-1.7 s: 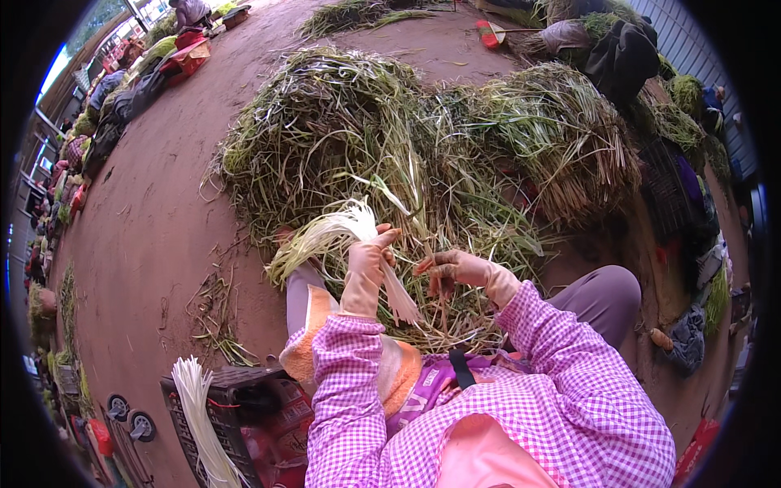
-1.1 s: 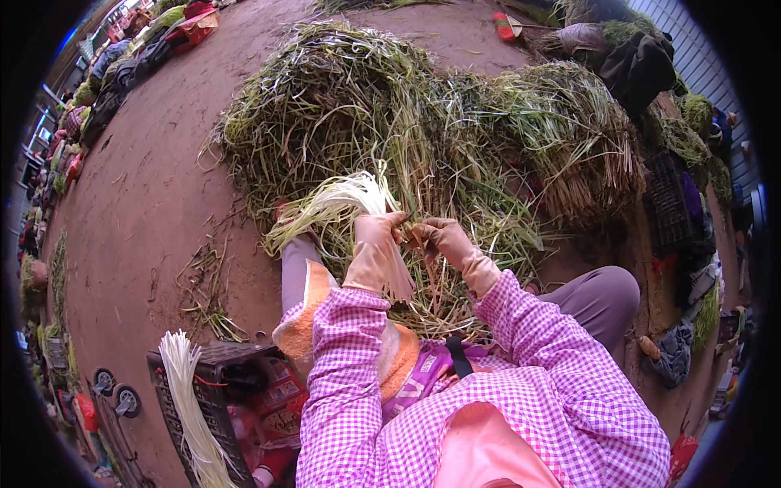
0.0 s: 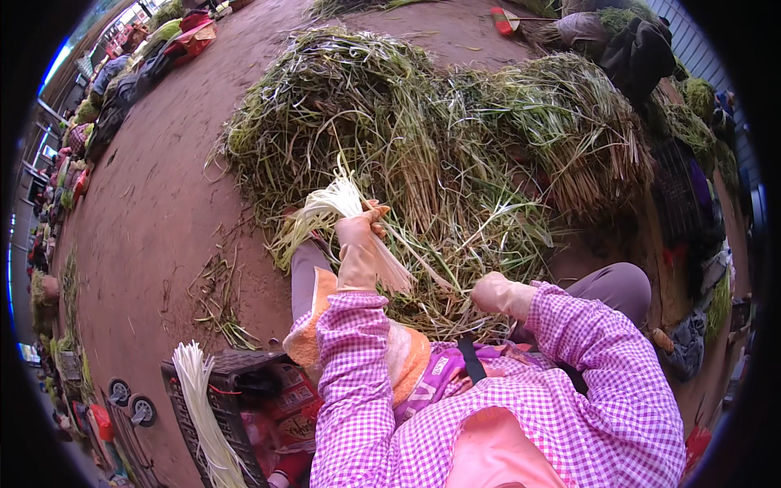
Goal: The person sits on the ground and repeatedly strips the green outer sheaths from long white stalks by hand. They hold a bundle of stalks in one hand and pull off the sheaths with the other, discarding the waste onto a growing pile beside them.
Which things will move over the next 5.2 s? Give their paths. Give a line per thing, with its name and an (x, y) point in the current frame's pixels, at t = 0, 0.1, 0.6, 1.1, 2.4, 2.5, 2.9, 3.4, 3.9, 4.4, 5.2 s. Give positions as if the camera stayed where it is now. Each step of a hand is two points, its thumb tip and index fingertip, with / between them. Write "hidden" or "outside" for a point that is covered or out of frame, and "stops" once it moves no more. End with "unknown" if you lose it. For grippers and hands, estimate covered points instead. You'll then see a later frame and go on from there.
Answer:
bundle of peeled white stalks: (356, 223) (349, 222) (362, 214) (354, 223) (347, 220) (357, 217) (335, 222) (357, 222) (375, 218) (340, 218) (369, 217)
long stalk with green sheath: (409, 248) (406, 244) (379, 186) (402, 248) (400, 246) (407, 240) (388, 235) (401, 248) hidden hidden hidden
long stalk with green sheath: (484, 226) (484, 226) (484, 226) (484, 226) (484, 226) (484, 226) (484, 226) (484, 226) (484, 226) (487, 224) (463, 189)
left hand: (375, 208)/(376, 203) (371, 205)/(373, 201) (394, 218)/(391, 215) (372, 209)/(377, 205) (359, 200)/(367, 202) (372, 201)/(380, 204) (343, 198)/(348, 200) (371, 204)/(380, 204) (386, 202)/(382, 189) (338, 194)/(335, 181) (388, 199)/(393, 197)
right hand: (482, 305)/(479, 298) (516, 309)/(513, 303) (366, 168)/(373, 164) (484, 224)/(483, 207) (480, 303)/(479, 300) (443, 248)/(442, 243) (472, 324)/(467, 325) (417, 275)/(415, 273) (458, 233)/(423, 235) (466, 248)/(458, 250) (440, 228)/(431, 226)

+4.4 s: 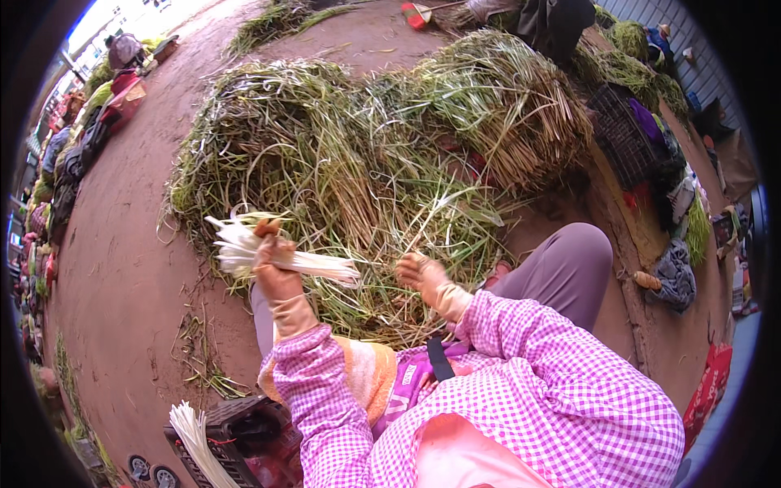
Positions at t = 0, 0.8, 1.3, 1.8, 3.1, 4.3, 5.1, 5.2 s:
bundle of peeled white stalks: (276, 256) (304, 249) (306, 246) (309, 244) (292, 249) (280, 251) (300, 267) (317, 263)
long stalk with green sheath: (426, 222) (389, 197) (333, 235) (328, 231) (357, 255) (346, 262) (331, 242) (333, 261)
left hand: (268, 234)/(263, 222) (316, 227)/(322, 222) (328, 232)/(322, 226) (328, 230)/(326, 227) (307, 236)/(315, 231) (294, 237)/(295, 233) (308, 247)/(317, 244) (325, 249)/(337, 248)
right hand: (412, 251)/(406, 255) (377, 240)/(369, 240) (356, 274)/(351, 271) (340, 220)/(335, 223) (452, 226)/(462, 220) (420, 275)/(422, 273) (350, 274)/(348, 277) (348, 288)/(349, 289)

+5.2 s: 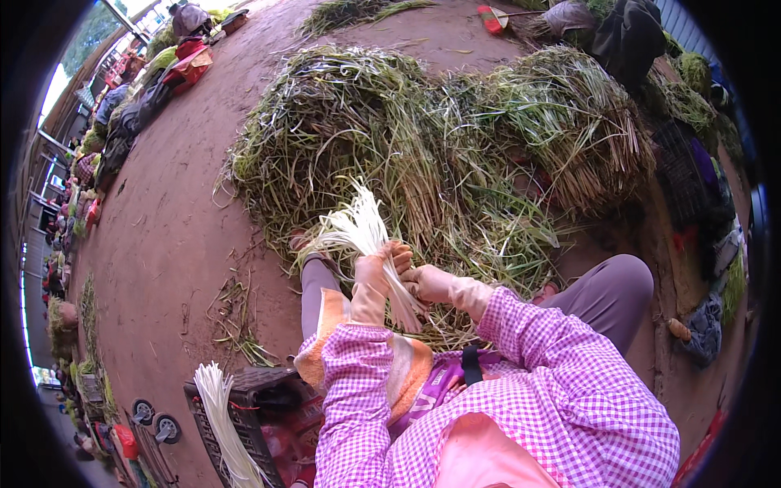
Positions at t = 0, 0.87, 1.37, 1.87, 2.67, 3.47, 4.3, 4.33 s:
bundle of peeled white stalks: (377, 253) (391, 263) (356, 249) (349, 239) (354, 237) (335, 246) (355, 246) (356, 246)
long stalk with green sheath: (394, 254) (401, 221) hidden hidden hidden hidden hidden hidden
long stalk with green sheath: hidden hidden hidden (424, 193) (458, 204) (405, 196) (415, 230) (413, 230)
left hand: (387, 241)/(399, 242) (413, 267)/(414, 271) (369, 241)/(377, 242) (342, 212)/(342, 201) (346, 210)/(348, 197) (328, 217)/(335, 208) (370, 225)/(371, 223) (373, 226)/(373, 224)
right hand: (403, 282)/(403, 283) (403, 202)/(408, 203) (483, 193)/(477, 192) (412, 220)/(429, 214) (471, 217)/(466, 219) (410, 224)/(407, 215) (435, 268)/(428, 261) (433, 267)/(425, 260)

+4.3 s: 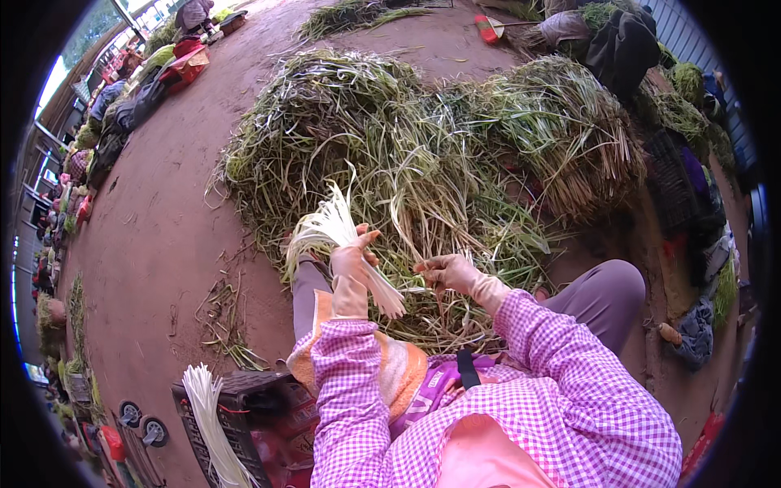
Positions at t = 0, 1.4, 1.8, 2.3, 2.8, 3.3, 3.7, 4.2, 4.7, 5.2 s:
bundle of peeled white stalks: (349, 249) (374, 242) (371, 247) (373, 251) (372, 250) (352, 254) (340, 249) (365, 278) (355, 291) (335, 328)
long stalk with green sheath: (406, 234) (412, 240) (405, 251) (395, 238) (407, 263) (411, 269) (399, 282) (408, 291) (407, 289) (373, 261)
left hand: (366, 229)/(366, 227) (383, 226)/(381, 219) (384, 237)/(391, 234) (389, 237)/(392, 235) (390, 237)/(393, 237) (363, 236)/(372, 237) (352, 228)/(357, 221) (375, 262)/(383, 261) (364, 273)/(374, 271) (332, 311)/(342, 304)
right hand: (425, 271)/(417, 265) (457, 247)/(459, 251) (438, 241)/(432, 244) (399, 243)/(401, 249) (426, 260)/(426, 265) (486, 249)/(489, 248) (442, 253)/(435, 259) (441, 309)/(441, 308) (435, 249)/(435, 250) (422, 212)/(413, 213)

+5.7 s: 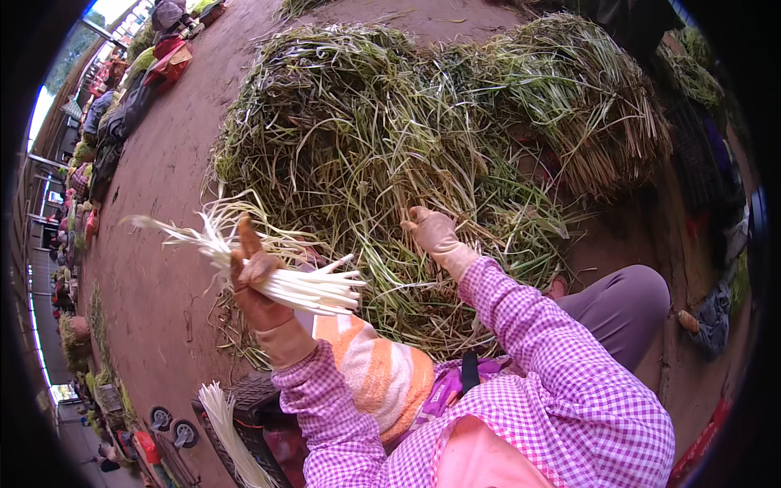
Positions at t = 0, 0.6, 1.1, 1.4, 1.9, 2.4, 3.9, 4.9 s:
bundle of peeled white stalks: (269, 278) (314, 270) (313, 267) (304, 273) (305, 275) (351, 254) (371, 244) (356, 260)
long stalk with green sheath: hidden (421, 208) (450, 223) (442, 198) (367, 182) (387, 236) (411, 258) (422, 229)
left hand: (233, 256)/(244, 220) (306, 241)/(305, 224) (316, 242)/(316, 226) (297, 245)/(295, 227) (294, 243)/(294, 228) (368, 238)/(365, 230) (391, 252)/(387, 253) (382, 256)/(387, 261)
right hand: (407, 225)/(420, 211) (428, 241)/(428, 243) (464, 238)/(457, 236) (466, 223)/(466, 203) (374, 207)/(367, 203) (404, 266)/(401, 262) (463, 207)/(456, 211) (516, 190)/(507, 188)

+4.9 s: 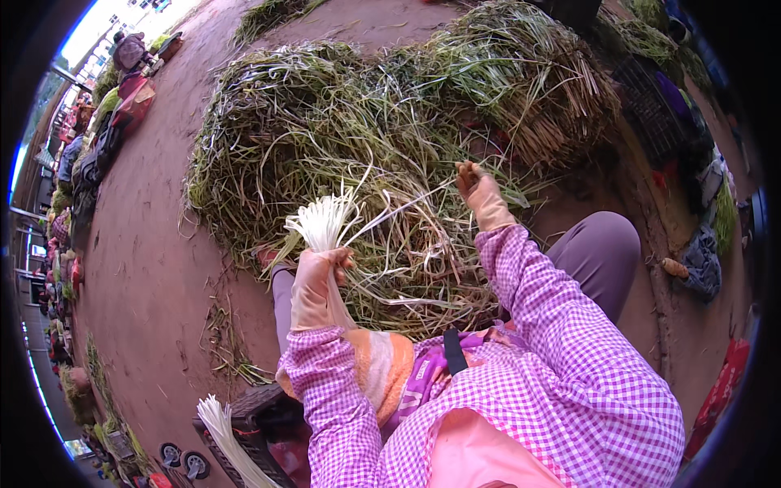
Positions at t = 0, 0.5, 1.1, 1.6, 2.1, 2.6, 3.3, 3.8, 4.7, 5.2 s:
bundle of peeled white stalks: (323, 254) (321, 252) (261, 269) (288, 269) (318, 254) (336, 251) (321, 251) (325, 251) (310, 257) (304, 262)
long stalk with green sheath: (381, 217) (355, 253) hidden hidden hidden hidden hidden hidden hidden hidden
long stalk with green sheath: hidden hidden (409, 188) (426, 213) (371, 229) (366, 242) (381, 246) (375, 244) (356, 269) (349, 264)
left hand: (346, 246)/(352, 251) (323, 232)/(334, 230) (236, 250)/(242, 235) (262, 239)/(270, 211) (324, 231)/(326, 223) (352, 237)/(356, 238) (329, 230)/(326, 219) (340, 245)/(338, 246) (310, 234)/(313, 230) (301, 236)/(309, 230)
right hand: (465, 168)/(457, 168) (378, 265)/(372, 248) (423, 213)/(426, 208) (430, 234)/(420, 227) (382, 256)/(374, 242) (371, 238)/(367, 236) (482, 198)/(486, 188) (442, 161)/(431, 166) (393, 299)/(395, 307) (366, 260)/(365, 250)

